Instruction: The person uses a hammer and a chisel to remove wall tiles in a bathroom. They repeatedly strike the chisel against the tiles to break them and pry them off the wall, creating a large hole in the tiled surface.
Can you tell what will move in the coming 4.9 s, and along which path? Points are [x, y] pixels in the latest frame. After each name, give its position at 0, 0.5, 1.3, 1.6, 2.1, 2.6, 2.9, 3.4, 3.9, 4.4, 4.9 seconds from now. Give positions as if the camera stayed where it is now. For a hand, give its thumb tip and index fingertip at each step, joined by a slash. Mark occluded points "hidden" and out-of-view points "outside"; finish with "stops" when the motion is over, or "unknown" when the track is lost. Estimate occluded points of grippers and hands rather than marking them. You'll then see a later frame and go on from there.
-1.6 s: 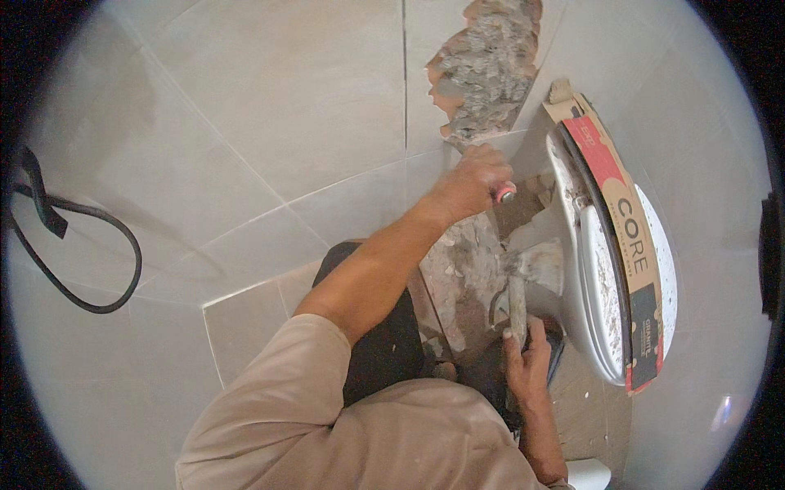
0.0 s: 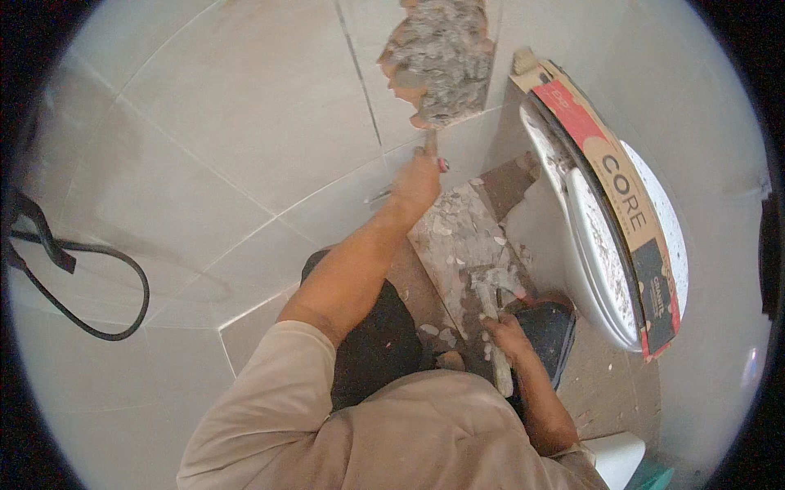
red-handled chisel: [423, 175] [406, 127] [402, 101] [402, 103] [454, 185] [467, 159] [475, 151] [472, 150] [470, 142] [440, 92] [422, 118]
wooden-handled hatchet hammer: [493, 318] [465, 321] [465, 318] [463, 321] [469, 321] [519, 263] [554, 235] [528, 207] [515, 194] [560, 253] [538, 273]
left hand: [435, 169]/[428, 135] [410, 139]/[419, 122] [428, 114]/[419, 108] [432, 118]/[429, 111] [464, 192]/[469, 186] [471, 166]/[473, 157] [482, 162]/[481, 152] [495, 151]/[479, 148] [487, 144]/[477, 138] [463, 93]/[450, 96] [448, 104]/[446, 110]
right hand: [483, 319]/[483, 322] [455, 318]/[461, 311] [453, 324]/[458, 323] [453, 325]/[459, 323] [465, 320]/[467, 307] [517, 286]/[517, 275] [526, 248]/[528, 238] [513, 234]/[517, 230] [511, 221]/[516, 220] [542, 274]/[539, 272] [524, 296]/[521, 291]

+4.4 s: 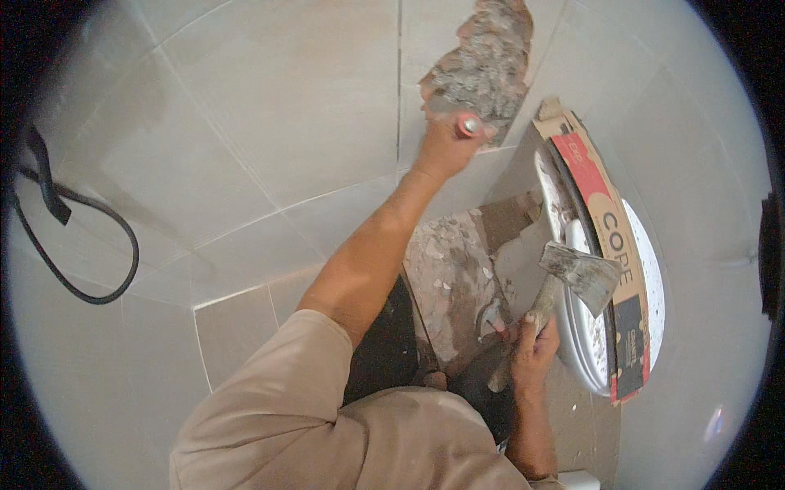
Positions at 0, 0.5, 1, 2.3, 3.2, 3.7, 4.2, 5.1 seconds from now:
red-handled chisel: [466, 126] [447, 147] [492, 182] [506, 218] [515, 231] [493, 182] [509, 170] [453, 190]
wooden-handled hatchet hammer: [548, 298] [524, 313] [497, 332] [483, 346] [467, 350] [501, 322] [549, 243] [524, 345]
left hand: [488, 132]/[474, 131] [471, 139]/[466, 144] [502, 199]/[505, 192] [520, 224]/[509, 217] [518, 237]/[521, 225] [505, 199]/[512, 189] [524, 182]/[518, 170] [473, 196]/[456, 161]
right hand: [529, 315]/[525, 312] [507, 332]/[504, 327] [487, 348]/[486, 348] [474, 366]/[480, 366] [462, 372]/[469, 370] [489, 340]/[494, 332] [537, 246]/[530, 250] [513, 363]/[518, 361]

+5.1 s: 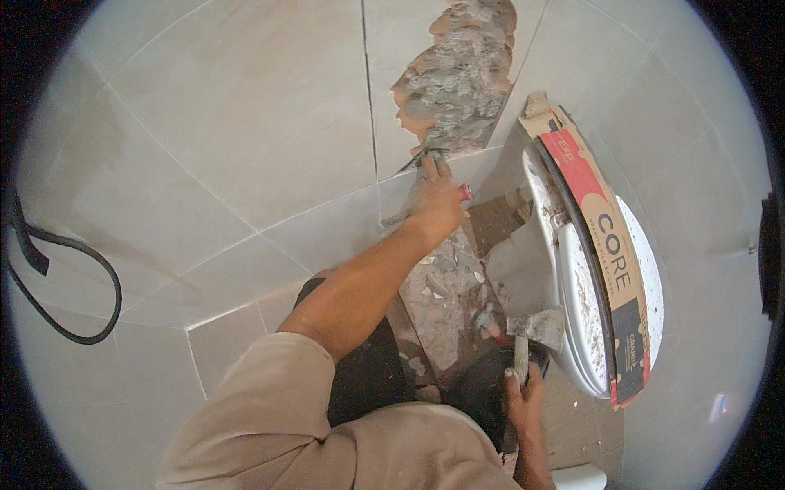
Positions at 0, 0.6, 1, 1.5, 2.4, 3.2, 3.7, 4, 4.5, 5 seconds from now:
red-handled chisel: [439, 201] [446, 185] [434, 269] [458, 284] stops
wooden-handled hatchet hammer: [521, 354] [504, 365] [496, 362] [495, 359] [497, 358] [498, 361] [501, 361] [499, 357] stops
left hand: [462, 204]/[442, 168] [441, 186]/[433, 183] [439, 236]/[440, 239] [437, 243]/[437, 245] [433, 160]/[421, 164] [442, 164]/[426, 164] [438, 157]/[419, 158] [442, 162]/[426, 157] [438, 159]/[424, 159] [445, 164]/[422, 155]
right hand: [510, 373]/[516, 370] [496, 385]/[507, 378] [486, 382]/[498, 374] [487, 380]/[498, 373] [488, 379]/[498, 375] [492, 382]/[502, 377] [493, 378]/[503, 376] [490, 376]/[500, 371] stops

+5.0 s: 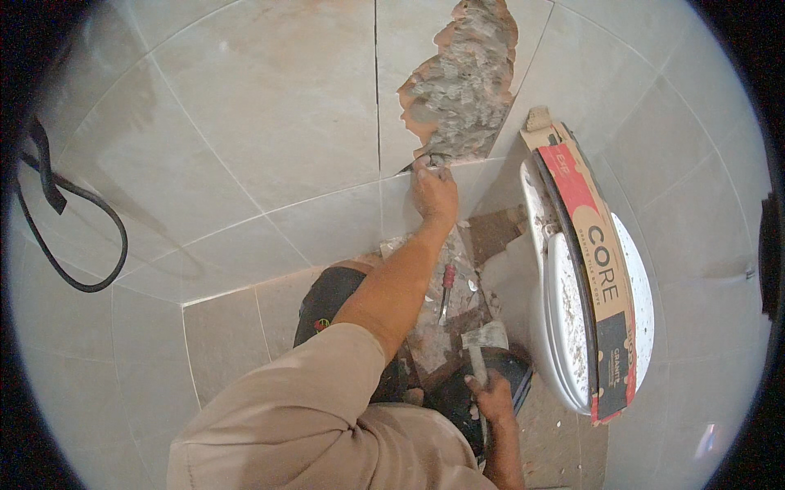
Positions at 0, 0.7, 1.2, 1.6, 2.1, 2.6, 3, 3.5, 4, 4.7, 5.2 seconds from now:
left hand: [447, 169]/[427, 160] [448, 162]/[437, 163] [444, 159]/[442, 163] [443, 162]/[429, 162] [455, 166]/[436, 162] [440, 165]/[427, 161] [442, 164]/[427, 161] [441, 163]/[428, 163] [439, 163]/[428, 161] [437, 159]/[426, 158] [451, 172]/[427, 164]

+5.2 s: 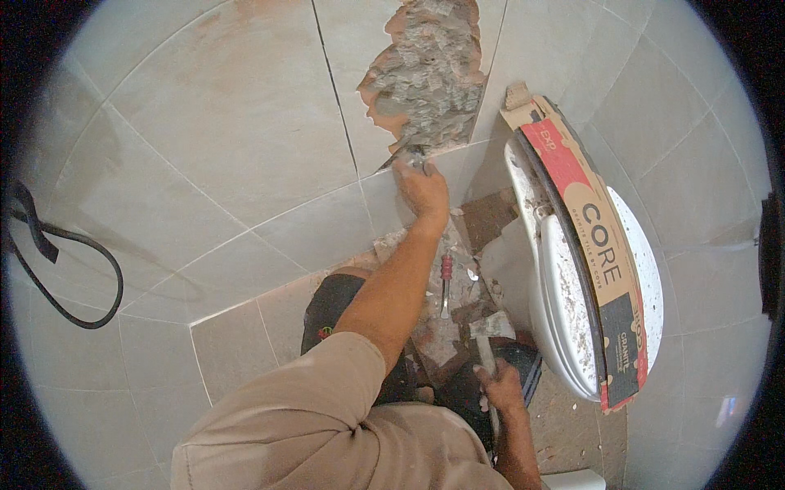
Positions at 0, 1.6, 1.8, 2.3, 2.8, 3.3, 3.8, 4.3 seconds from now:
red-handled chisel: [445, 279] [458, 256] [448, 225] [474, 190] [469, 145] [461, 141] [454, 140] [453, 135]
wooden-handled hatchet hammer: [487, 353] [487, 355] [487, 354] [485, 349] [512, 311] [522, 279] [619, 350] [590, 279]
left hand: [435, 164]/[411, 158] [460, 269]/[450, 262] [451, 235]/[441, 227] [484, 198]/[480, 174] [498, 149]/[483, 132] [486, 141]/[463, 136] [486, 136]/[461, 137] [480, 133]/[461, 134]
right hand: [477, 371]/[488, 369] [479, 370]/[488, 370] [482, 372]/[488, 369] [478, 374]/[494, 357] [505, 331]/[502, 321] [511, 305]/[513, 282] [540, 304]/[543, 263] [529, 281]/[547, 259]

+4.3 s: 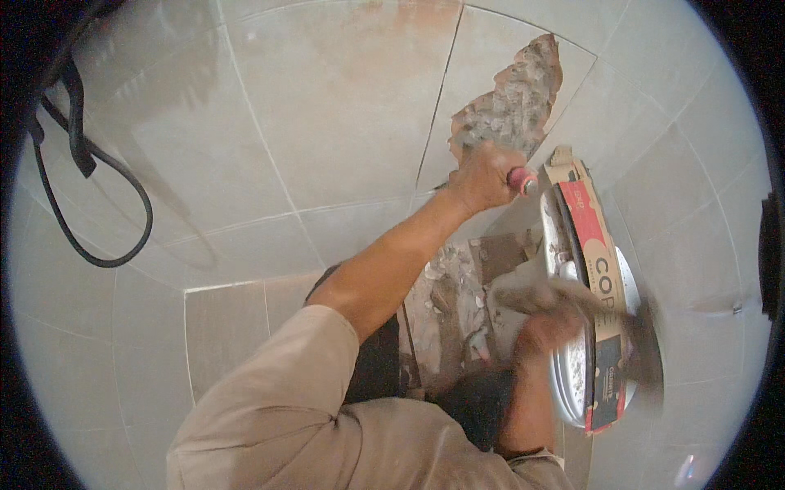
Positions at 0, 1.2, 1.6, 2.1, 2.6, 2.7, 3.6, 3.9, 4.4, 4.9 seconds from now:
red-handled chisel: [516, 178] [518, 170] [518, 167] [524, 164] [523, 159] [519, 160] [517, 153] [523, 155] [539, 207] [524, 172]
wooden-handled hatchet hammer: [595, 309] [661, 349] [668, 327] [650, 335] [597, 257] [576, 234] [588, 229] [554, 225] [646, 307] [661, 323]
left hand: [528, 179]/[512, 176] [524, 174]/[511, 170] [529, 171]/[513, 169] [528, 170]/[517, 166] [526, 166]/[520, 160] [522, 165]/[516, 158] [527, 167]/[517, 161] [528, 174]/[521, 167] [535, 208]/[530, 197] [522, 180]/[517, 174]
right hand: [550, 304]/[563, 290] [629, 326]/[607, 297] [639, 316]/[618, 294] [611, 305]/[602, 279] [568, 255]/[566, 251] [569, 247]/[564, 253] [578, 250]/[580, 245] [562, 250]/[571, 251] [628, 316]/[605, 297] [642, 333]/[622, 300]

